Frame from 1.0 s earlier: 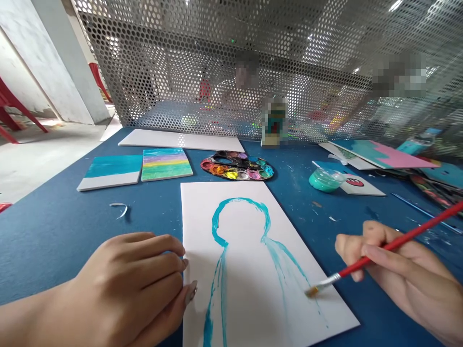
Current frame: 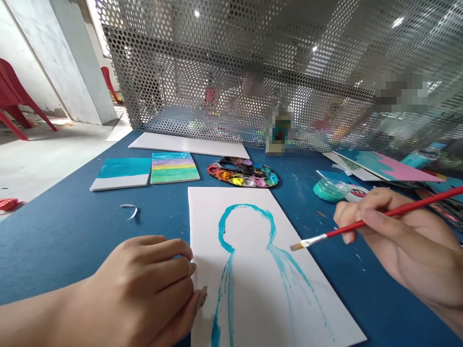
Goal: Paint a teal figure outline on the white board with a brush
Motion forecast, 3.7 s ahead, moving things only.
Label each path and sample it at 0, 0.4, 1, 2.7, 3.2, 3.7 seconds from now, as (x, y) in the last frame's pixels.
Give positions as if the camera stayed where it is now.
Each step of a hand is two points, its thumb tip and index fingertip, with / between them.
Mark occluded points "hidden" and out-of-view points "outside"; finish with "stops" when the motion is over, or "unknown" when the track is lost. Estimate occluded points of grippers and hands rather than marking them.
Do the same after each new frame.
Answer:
red-handled paintbrush: (376, 219) (379, 214) (397, 162) hidden hidden (430, 268)
left hand: (202, 287)/(195, 299) (200, 282)/(190, 299) (200, 282)/(193, 298) (201, 286)/(198, 297) (202, 293)/(195, 299) (205, 296)/(199, 298)
right hand: (356, 205)/(360, 229) (355, 202)/(362, 230) (368, 151)/(386, 165) unknown

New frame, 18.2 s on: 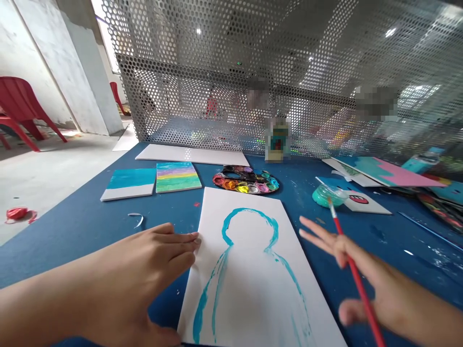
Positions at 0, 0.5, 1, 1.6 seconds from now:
red-handled paintbrush: (354, 270) (369, 198) (364, 200) (361, 200)
right hand: (328, 300)/(323, 262) (336, 188)/(322, 200) (312, 198)/(311, 209) (317, 198)/(316, 207)

